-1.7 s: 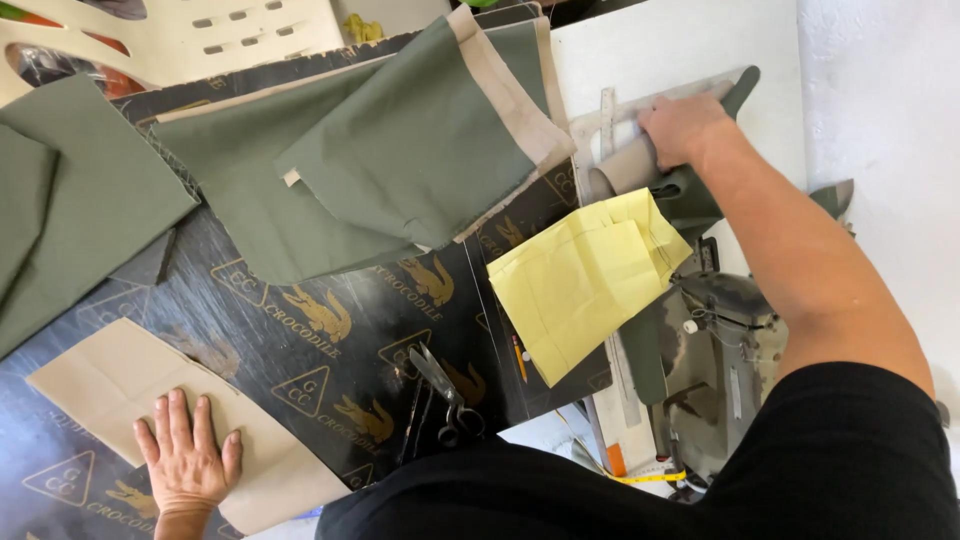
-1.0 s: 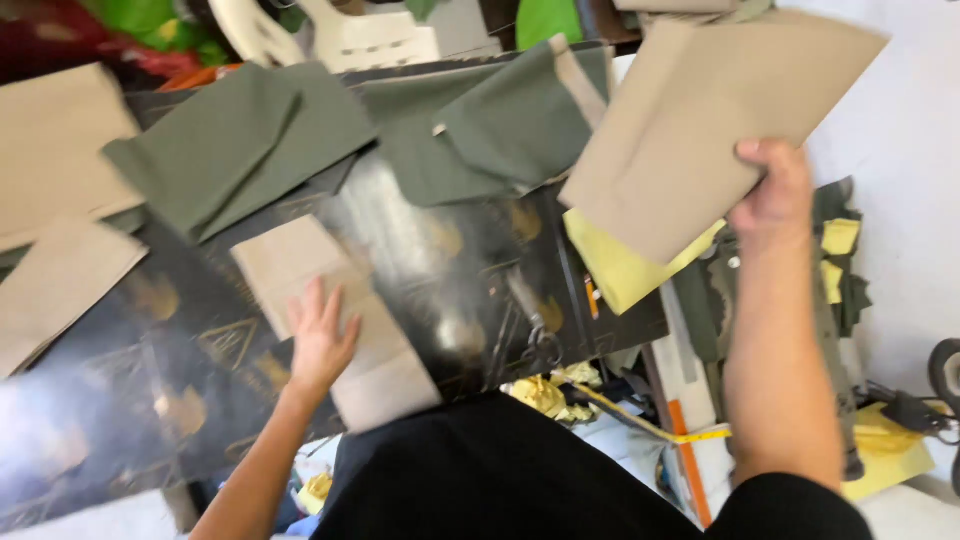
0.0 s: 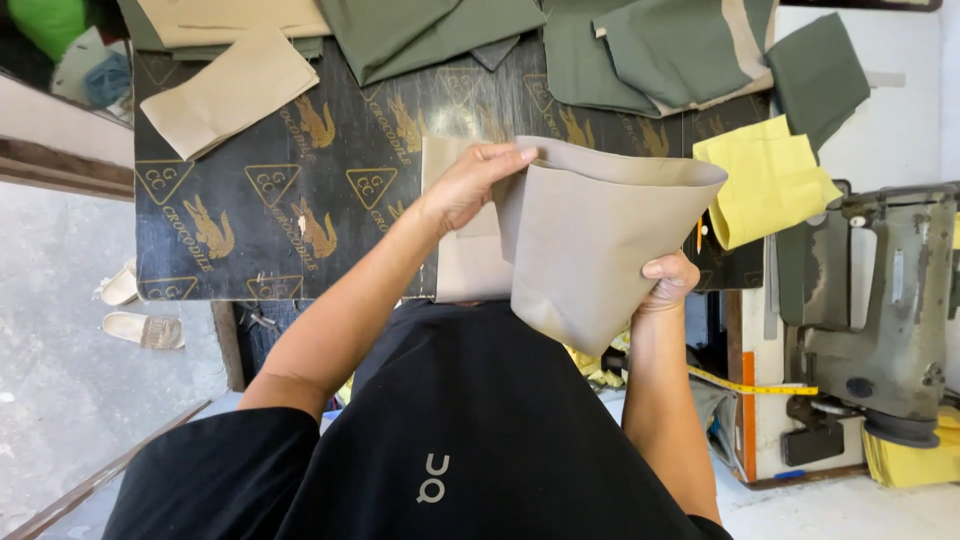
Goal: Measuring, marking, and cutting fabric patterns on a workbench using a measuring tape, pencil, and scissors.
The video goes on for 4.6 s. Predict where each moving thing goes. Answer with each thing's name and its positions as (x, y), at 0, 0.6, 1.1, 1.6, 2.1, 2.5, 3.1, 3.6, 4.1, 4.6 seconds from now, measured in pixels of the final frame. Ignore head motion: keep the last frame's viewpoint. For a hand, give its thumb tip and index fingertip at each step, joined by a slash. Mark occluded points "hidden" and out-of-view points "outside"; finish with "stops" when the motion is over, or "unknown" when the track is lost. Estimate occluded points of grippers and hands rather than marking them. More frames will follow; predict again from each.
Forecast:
large beige fabric piece with curved edge: (600, 243) (371, 246) (411, 443) (429, 293) (443, 249) (439, 258) (442, 250) (436, 240) stops
long beige fabric strip: (468, 240) (476, 237) (482, 232) (515, 194) stops
left hand: (533, 153)/(536, 160) (298, 248)/(304, 247) outside (482, 199)/(476, 201) (487, 191)/(468, 190) (486, 189)/(465, 189) (449, 190)/(440, 179) (432, 178)/(428, 178) (442, 182)/(436, 183) (438, 187)/(432, 183)
right hand: (645, 268)/(644, 203) (486, 274)/(487, 248) (493, 263)/(489, 236) (502, 257)/(496, 231) (455, 289)/(469, 274) (479, 311)/(484, 324) (478, 298)/(476, 315) (476, 291)/(485, 307) (479, 295)/(500, 308) (476, 284)/(500, 308)

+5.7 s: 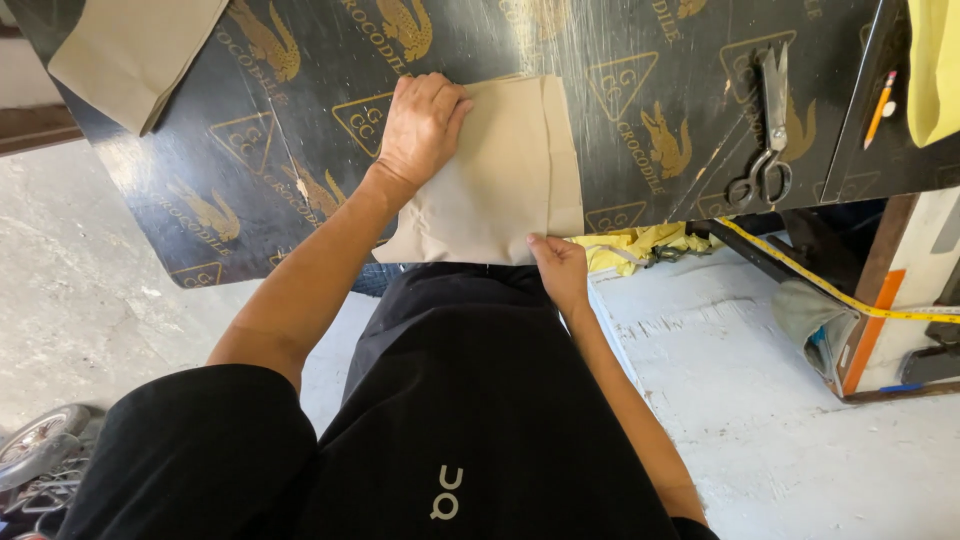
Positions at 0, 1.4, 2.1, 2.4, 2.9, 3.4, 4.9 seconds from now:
large beige fabric piece with curved edge: (480, 180) (279, 144) (244, 129) stops
long beige fabric strip: (564, 153) (554, 96) (532, 116) (522, 125) (560, 127) (562, 116) (556, 109)
left hand: (467, 98)/(460, 103) (352, 13)/outside unknown
right hand: (531, 237)/(560, 265) (559, 20)/outside (584, 215)/(598, 186) (572, 239)/(574, 202) (605, 232)/(618, 197) (611, 208)/(633, 183) (579, 209)/(580, 190)

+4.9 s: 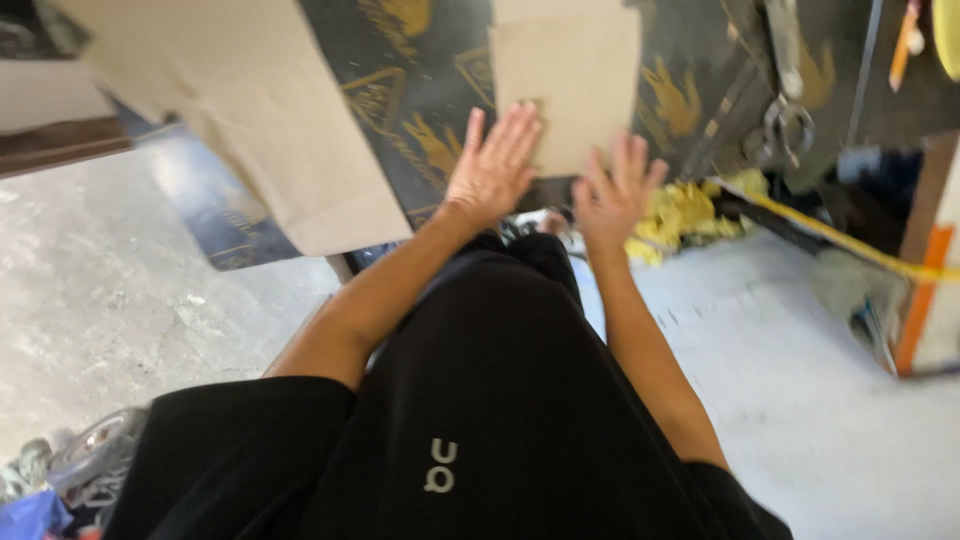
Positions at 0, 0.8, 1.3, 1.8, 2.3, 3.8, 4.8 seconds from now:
large beige fabric piece with curved edge: (262, 112) (240, 54) (365, 136) (487, 267) (531, 141) (545, 150) (535, 148)
long beige fabric strip: (567, 75) (574, 24) stops
left hand: (539, 172)/(545, 124) outside (443, 216)/(432, 211) (461, 254)/(466, 236) (502, 73)/(486, 67) (492, 95)/(484, 90) (483, 88)/(477, 88)
right hand: (594, 173)/(594, 153) (523, 190)/(510, 169) (396, 112)/(406, 94) (538, 288)/(530, 282) (578, 208)/(593, 232) (597, 208)/(588, 215) (588, 201)/(600, 230)

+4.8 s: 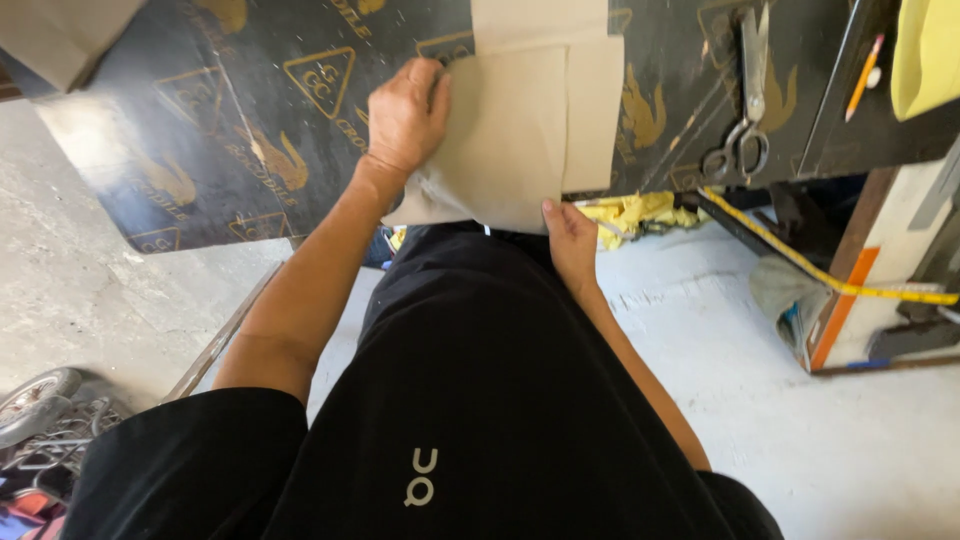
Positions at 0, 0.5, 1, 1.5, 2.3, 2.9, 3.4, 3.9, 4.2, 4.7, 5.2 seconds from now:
large beige fabric piece with curved edge: (498, 143) (491, 170) (462, 208) (461, 205) (531, 223) (497, 216) (506, 147) (504, 137) (500, 140) (488, 141) (488, 133)
long beige fabric strip: (555, 27) (555, 27) (565, 74) (568, 79) (550, 68) (587, 69) stops
left hand: (443, 80)/(436, 80) (456, 112)/(455, 130) (526, 72)/(519, 64) (516, 61)/(525, 40) (531, 198)/(561, 135) (491, 184)/(490, 179) (492, 74)/(473, 67) (470, 68)/(458, 69) (468, 67)/(455, 67) (563, 143)/(563, 79) (569, 148)/(566, 70)
right hand: (548, 205)/(558, 235) (539, 219)/(539, 217) (532, 247)/(533, 244) (536, 240)/(548, 246) (599, 231)/(599, 228) (546, 237)/(538, 229) (548, 205)/(547, 214) (557, 196)/(580, 227) (562, 186)/(584, 225) (563, 181)/(585, 222) (556, 205)/(577, 238)

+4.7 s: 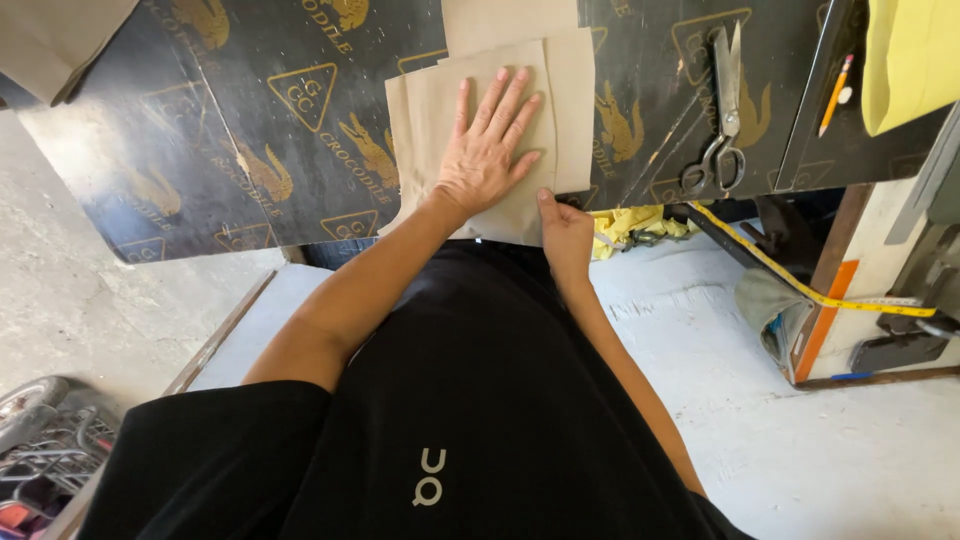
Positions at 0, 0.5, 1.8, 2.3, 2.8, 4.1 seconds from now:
metal tailor scissors: (725, 117) (725, 117) (551, 225) (550, 219) (549, 196) (542, 125)
left hand: (541, 153)/(540, 91) (545, 159)/(542, 82) (543, 157)/(528, 63) stops
right hand: (542, 190)/(564, 231) (536, 214)/(556, 247) (528, 269)/(553, 285) (528, 258)/(563, 280) (525, 237)/(557, 261) (519, 171)/(554, 193)

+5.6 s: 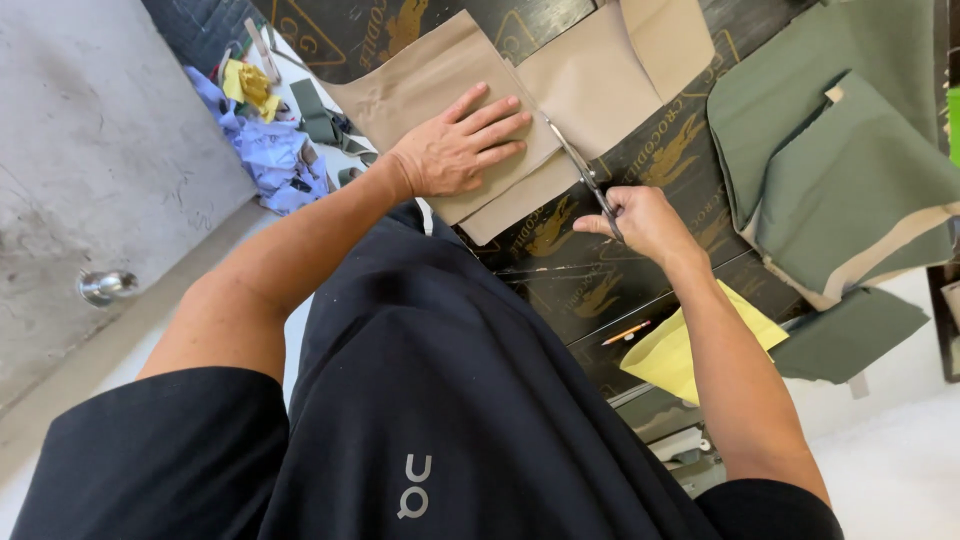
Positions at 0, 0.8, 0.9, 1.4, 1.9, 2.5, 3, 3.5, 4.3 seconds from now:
large beige fabric piece with curved edge: (435, 108) (435, 108) (435, 108) (435, 108) (472, 135) (459, 138) (511, 108) (600, 57) outside
long beige fabric strip: (607, 83) (607, 83) (607, 83) (607, 83) (667, 99) (653, 93) stops
metal tailor scissors: (586, 177) (566, 145) (568, 146) (560, 134) (624, 143) stops
left hand: (483, 180)/(526, 142) (486, 160)/(509, 141) (486, 161)/(508, 142) (486, 160)/(510, 143) (487, 124)/(500, 45) (493, 125)/(454, 95) outside/(261, 98) outside outside
right hand: (572, 226)/(630, 220) (548, 204)/(585, 204) (549, 201)/(587, 204) (543, 190)/(585, 194) (604, 196)/(629, 201) (504, 172)/(545, 118) unknown

